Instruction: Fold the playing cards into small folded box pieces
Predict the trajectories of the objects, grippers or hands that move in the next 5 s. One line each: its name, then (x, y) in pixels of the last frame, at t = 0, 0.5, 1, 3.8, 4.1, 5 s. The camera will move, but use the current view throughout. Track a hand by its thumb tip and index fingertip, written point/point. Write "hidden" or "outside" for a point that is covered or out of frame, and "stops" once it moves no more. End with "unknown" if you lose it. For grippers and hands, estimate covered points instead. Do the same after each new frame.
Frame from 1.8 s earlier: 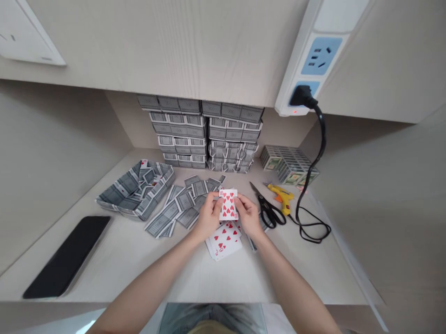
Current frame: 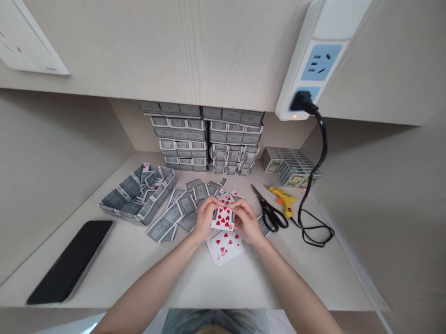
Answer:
ten of hearts card pair: (224, 218) (225, 221) (225, 222) (220, 216) (221, 207) (226, 204)
left hand: (219, 207)/(220, 209) (219, 208)/(223, 209) (227, 208)/(221, 218) unknown
right hand: (234, 209)/(233, 208) (230, 207)/(232, 218) (230, 210)/(231, 220) (228, 206)/(228, 215) (231, 203)/(230, 206) (231, 207)/(233, 205)

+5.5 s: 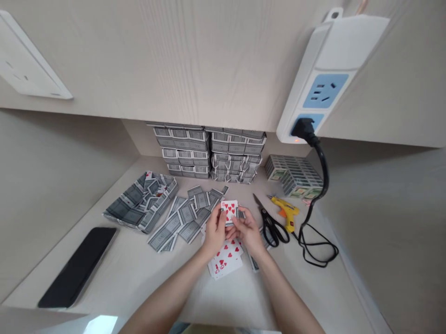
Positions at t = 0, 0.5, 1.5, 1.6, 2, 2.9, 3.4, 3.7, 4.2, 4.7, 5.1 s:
ten of hearts card pair: (229, 212) (228, 220) (231, 224) (230, 225) (231, 229) (231, 224) (230, 222) (228, 221) (227, 222) (229, 219) (232, 216)
left hand: (225, 213)/(225, 206) (223, 215)/(225, 219) (227, 216)/(228, 217) (226, 217)/(228, 218) (225, 218)/(229, 221) (234, 218)/(236, 223) (232, 216)/(234, 219) (231, 216)/(234, 215) (228, 214)/(226, 223) (224, 209)/(228, 214) (226, 217)/(230, 205)
right hand: (234, 217)/(236, 211) (235, 216)/(233, 217) (235, 217)/(236, 219) (235, 218)/(236, 217) (236, 212)/(228, 220) (235, 217)/(230, 217) (233, 219)/(228, 215) (232, 221)/(226, 215) (230, 223)/(224, 217) (229, 220)/(228, 217) (234, 217)/(231, 210)

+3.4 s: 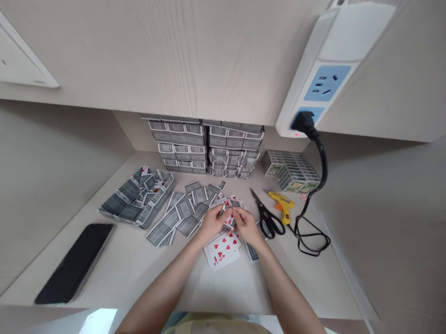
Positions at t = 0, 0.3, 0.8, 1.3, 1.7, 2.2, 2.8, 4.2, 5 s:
ten of hearts card pair: (228, 216) (227, 215) (225, 216) (227, 213) (230, 210) (228, 214) (233, 209) (232, 212) (231, 213)
left hand: (230, 210)/(232, 213) (229, 210)/(232, 210) (226, 208)/(225, 217) (222, 204)/(226, 208) (224, 211)/(228, 200) (224, 207)/(227, 202) (216, 206)/(220, 201) (229, 223)/(229, 222) (228, 224)/(226, 223)

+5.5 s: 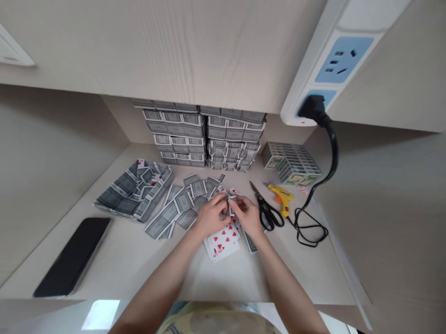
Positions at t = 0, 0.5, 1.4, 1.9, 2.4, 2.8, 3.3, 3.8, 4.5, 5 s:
ten of hearts card pair: (231, 206) (230, 206) (233, 200) (228, 199) (229, 201) (230, 203) (227, 198) (230, 199) (210, 188) (211, 185)
left hand: (226, 217)/(225, 216) (227, 215)/(226, 217) (229, 207)/(233, 205) (224, 209)/(228, 191) (219, 210)/(230, 194) (221, 211)/(231, 196) (222, 207)/(227, 191) (226, 211)/(231, 194) (213, 197)/(206, 179) (206, 199)/(205, 188)
right hand: (231, 203)/(233, 200) (230, 203)/(229, 198) (227, 212)/(236, 190) (236, 200)/(234, 196) (234, 203)/(233, 203) (233, 204)/(235, 206) (231, 204)/(231, 197) (232, 206)/(231, 198) (235, 204)/(237, 193) (228, 211)/(232, 195)

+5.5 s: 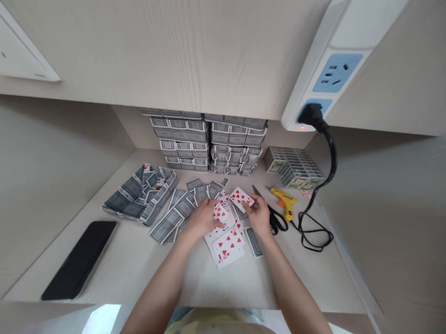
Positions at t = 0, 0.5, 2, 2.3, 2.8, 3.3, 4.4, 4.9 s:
red hearts playing card: (241, 199) (238, 197) (235, 205) (235, 204) (236, 205) (236, 205) stops
eight of hearts playing card: (221, 212) (220, 211) (229, 212) (229, 210) (229, 209) (230, 210) (234, 209) (234, 208)
left hand: (220, 226)/(219, 207) (220, 202)/(220, 201) (226, 205)/(223, 204) (224, 204)/(222, 205) (224, 204)/(221, 206) (224, 204)/(220, 207) (231, 206)/(231, 207) (230, 205)/(231, 209)
right hand: (244, 203)/(249, 196) (241, 202)/(242, 203) (233, 209)/(233, 211) (234, 208)/(234, 212) (233, 208)/(235, 212) (234, 208)/(236, 213) (238, 207)/(240, 217) (237, 206)/(239, 214)

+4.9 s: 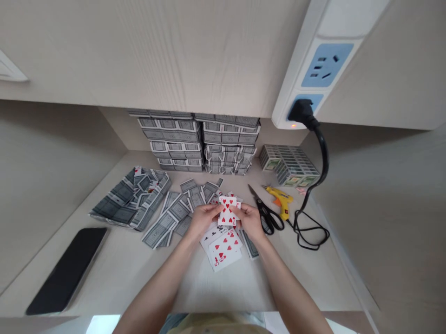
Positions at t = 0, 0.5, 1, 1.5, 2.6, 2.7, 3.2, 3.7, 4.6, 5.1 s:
red hearts playing card: (234, 207) (232, 208) (231, 207) (231, 208) (229, 205) (229, 205) (225, 206) (228, 213) (224, 215) (225, 217)
left hand: (224, 207)/(225, 210) (222, 206)/(222, 214) (219, 204)/(217, 217) (227, 212)/(226, 217) (220, 208)/(218, 221) (221, 209)/(219, 221) (219, 206)/(218, 218) (226, 209)/(225, 220) (218, 206)/(219, 220) (220, 206)/(219, 221)
right hand: (231, 207)/(234, 215) (227, 211)/(230, 215) (232, 210)/(230, 215) (233, 209)/(229, 211) (232, 208)/(227, 212) (232, 209)/(227, 214) (234, 209)/(227, 211) (238, 207)/(228, 213) (229, 215)/(226, 209) (232, 212)/(227, 216)

